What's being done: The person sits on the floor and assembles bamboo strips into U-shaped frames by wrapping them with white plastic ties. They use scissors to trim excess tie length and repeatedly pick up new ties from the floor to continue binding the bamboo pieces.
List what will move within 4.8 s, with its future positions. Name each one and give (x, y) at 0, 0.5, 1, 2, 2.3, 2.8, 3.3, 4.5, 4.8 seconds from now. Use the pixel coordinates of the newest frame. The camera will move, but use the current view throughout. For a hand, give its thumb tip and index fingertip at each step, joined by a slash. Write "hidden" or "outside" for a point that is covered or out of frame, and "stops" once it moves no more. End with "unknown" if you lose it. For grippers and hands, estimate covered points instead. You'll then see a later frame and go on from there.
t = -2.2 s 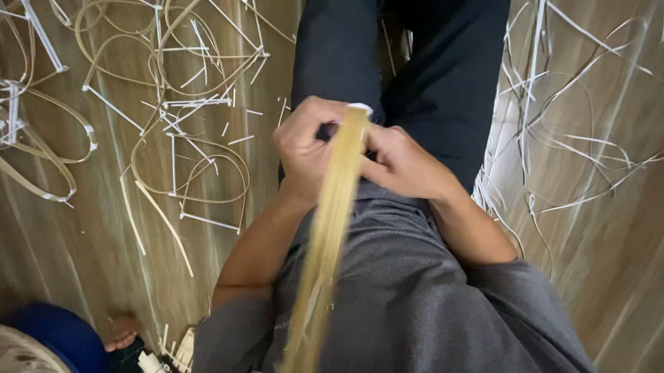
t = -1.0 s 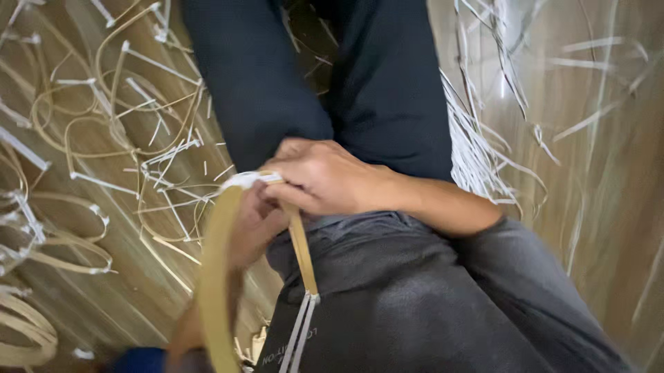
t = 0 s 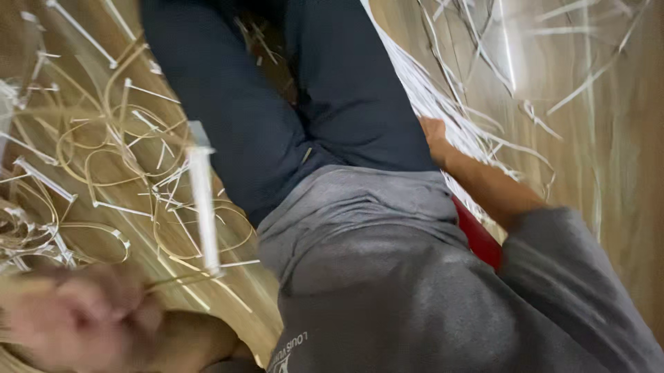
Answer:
U-shaped bamboo frame with white bindings: (156, 192) (175, 152) (185, 152) (210, 145) (209, 146) (235, 144) (198, 152) (152, 222) (151, 218)
black-handled scissors: hidden hidden (495, 54) (226, 154) (228, 146) (208, 154) (235, 183) (252, 144) (259, 140)
left hand: (59, 281)/(84, 280) (143, 215)/(133, 178) (159, 211)/(151, 164) (156, 198)/(158, 173) (154, 201)/(154, 176) (166, 191)/(165, 175) (105, 228)/(108, 217) (104, 332)/(119, 307) (96, 342)/(136, 309)
right hand: (407, 135)/(413, 133) (424, 110)/(430, 106) (459, 81)/(487, 64) (241, 185)/(231, 151) (246, 172)/(228, 142) (239, 170)/(219, 140) (250, 213)/(273, 186) (277, 155)/(285, 187) (271, 145)/(298, 171)

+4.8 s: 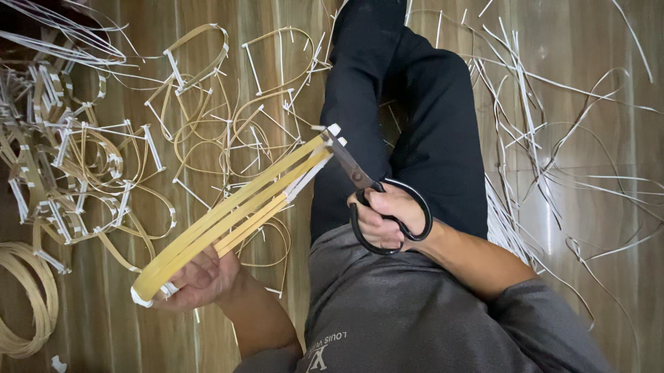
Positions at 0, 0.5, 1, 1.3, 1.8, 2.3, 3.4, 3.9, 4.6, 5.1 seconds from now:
U-shaped bamboo frame with white bindings: (237, 214) (238, 211) (246, 212) (249, 211) (280, 199) (322, 134) (277, 140) (287, 138) (282, 155) (283, 148)
black-handled scissors: (366, 186) (382, 181) (376, 180) (378, 176) (396, 171) (413, 135) (342, 196) (334, 191) (326, 197) (326, 191)
left hand: (149, 294)/(187, 283) (147, 282)/(184, 274) (179, 269)/(158, 265) (163, 281)/(180, 264) (202, 218)/(220, 229) (241, 123)/(245, 104) (253, 159)/(272, 154) (265, 156)/(280, 156) (250, 171)/(250, 173) (252, 168)/(261, 172)
right hand: (376, 193)/(382, 220) (390, 186)/(396, 215) (398, 179)/(386, 220) (398, 172)/(395, 210) (367, 199)/(375, 187) (367, 188)/(387, 163) (331, 215)/(336, 202) (327, 213)/(333, 199) stops

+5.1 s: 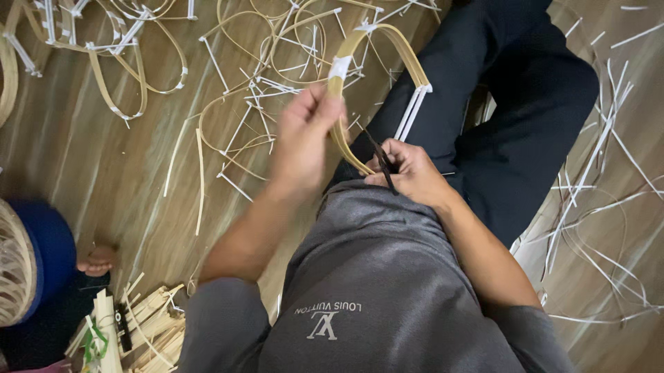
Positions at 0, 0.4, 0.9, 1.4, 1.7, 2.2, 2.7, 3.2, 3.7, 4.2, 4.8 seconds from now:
U-shaped bamboo frame with white bindings: (368, 91) (398, 71) (433, 68) (459, 147) (441, 179) (419, 178) (400, 176) (403, 178) (407, 179) (407, 188) (370, 147)
black-handled scissors: (383, 160) (396, 157) (490, 190) (584, 223) (500, 282) (486, 290) (471, 298) stops
left hand: (334, 97)/(338, 107) (369, 107)/(385, 118) (423, 94)/(438, 99) (382, 179)/(376, 195) (378, 191)/(372, 207) (357, 197)/(358, 204) (339, 191)/(345, 206) (342, 196)/(348, 206) (348, 194)/(352, 213) (353, 208)/(351, 218) (311, 193)/(315, 198)
right hand: (369, 180)/(377, 168) (386, 171)/(393, 159) (422, 132)/(424, 124) (590, 207)/(593, 199) (493, 272)/(491, 271) (459, 273)/(466, 270) (560, 268)/(581, 267) (562, 247)/(578, 243) (620, 270)/(636, 268) outside (545, 330)/(559, 322)

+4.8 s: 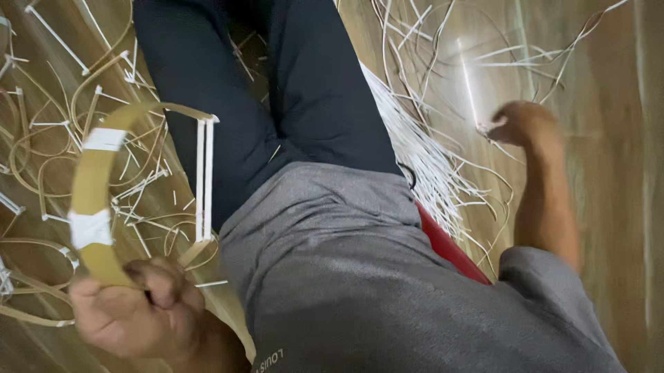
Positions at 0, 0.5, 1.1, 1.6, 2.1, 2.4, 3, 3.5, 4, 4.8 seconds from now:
U-shaped bamboo frame with white bindings: (130, 192) (120, 197) (117, 196) (120, 192) (113, 197) (122, 195) (138, 151) (156, 131) (134, 130) (198, 125)
white plastic tie: hidden hidden hidden hidden (404, 25) (404, 29) (291, 45) (189, 201) (203, 173) (203, 185)
left hand: (116, 280)/(126, 279) (98, 293)/(129, 285) (105, 288)/(130, 283) (112, 288)/(133, 280) (110, 289)/(126, 287) (125, 282)/(133, 286) (156, 224)/(161, 225) (164, 191)/(180, 194) (138, 196)/(158, 204) (175, 199)/(195, 194)
right hand: (486, 138)/(492, 120) (385, 56)/(391, 39) (389, 47)/(397, 35) (386, 55)/(391, 44) (382, 38)/(388, 27) (382, 42)/(382, 30) (380, 70)/(365, 65) (239, 192)/(216, 197) (272, 148)/(242, 149) (199, 195)/(222, 199)

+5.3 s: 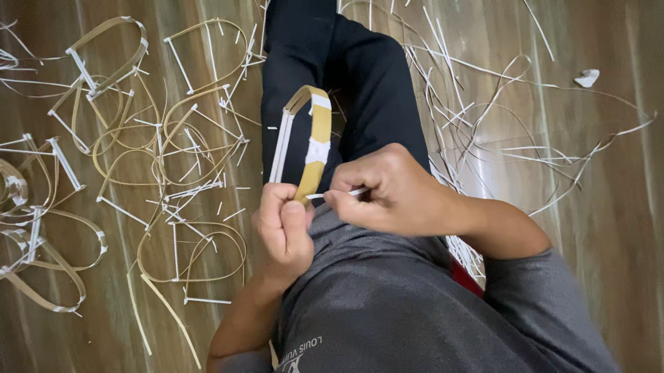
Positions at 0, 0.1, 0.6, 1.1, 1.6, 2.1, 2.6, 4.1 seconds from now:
U-shaped bamboo frame with white bindings: (309, 147) (317, 148) (326, 158) (331, 157) (381, 190) (341, 149) (322, 141) (296, 129)
white plastic tie: (332, 195) (330, 195) (323, 204) (319, 203) (317, 206) (286, 175) (261, 215) (319, 205)
left hand: (295, 198)/(300, 200) (299, 198)/(302, 201) (296, 205)/(305, 211) (296, 200)/(304, 214) (328, 221)/(339, 237) (301, 190)/(317, 198) (329, 197)/(333, 198) (276, 181)/(272, 186)
right hand: (331, 200)/(349, 209) (329, 200)/(350, 208) (331, 209)/(345, 212) (329, 207)/(337, 209) (311, 192)/(305, 191) (307, 184)/(290, 159) (306, 228)/(282, 204) (314, 200)/(312, 189)

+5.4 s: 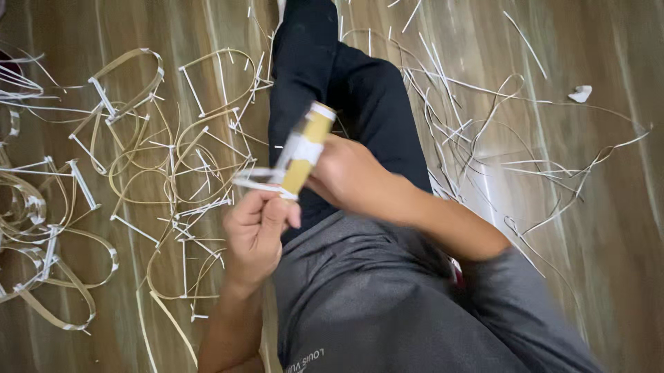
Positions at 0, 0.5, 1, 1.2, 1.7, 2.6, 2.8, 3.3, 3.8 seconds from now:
U-shaped bamboo frame with white bindings: (304, 150) (267, 140) (285, 137) (273, 134) (291, 152) (350, 192) (342, 185) (291, 146) (249, 138)
white plastic tie: (254, 182) (284, 210) (267, 230) (290, 221) (298, 197) (278, 205) (279, 196) (253, 191) (283, 245)
left hand: (281, 199)/(292, 198) (297, 188)/(292, 189) (270, 184)/(276, 198) (253, 174)/(258, 190) (290, 194)/(283, 201) (310, 223)/(322, 230) (301, 219)/(313, 224) (313, 210)/(313, 209) (295, 187)/(289, 187)
right hand: (294, 181)/(287, 164) (305, 217)/(292, 202) (318, 206)/(304, 200) (329, 215)/(315, 207) (306, 214)/(302, 194) (279, 200)/(273, 194) (275, 191)/(268, 180) (298, 220)/(287, 202) (317, 227)/(307, 216)

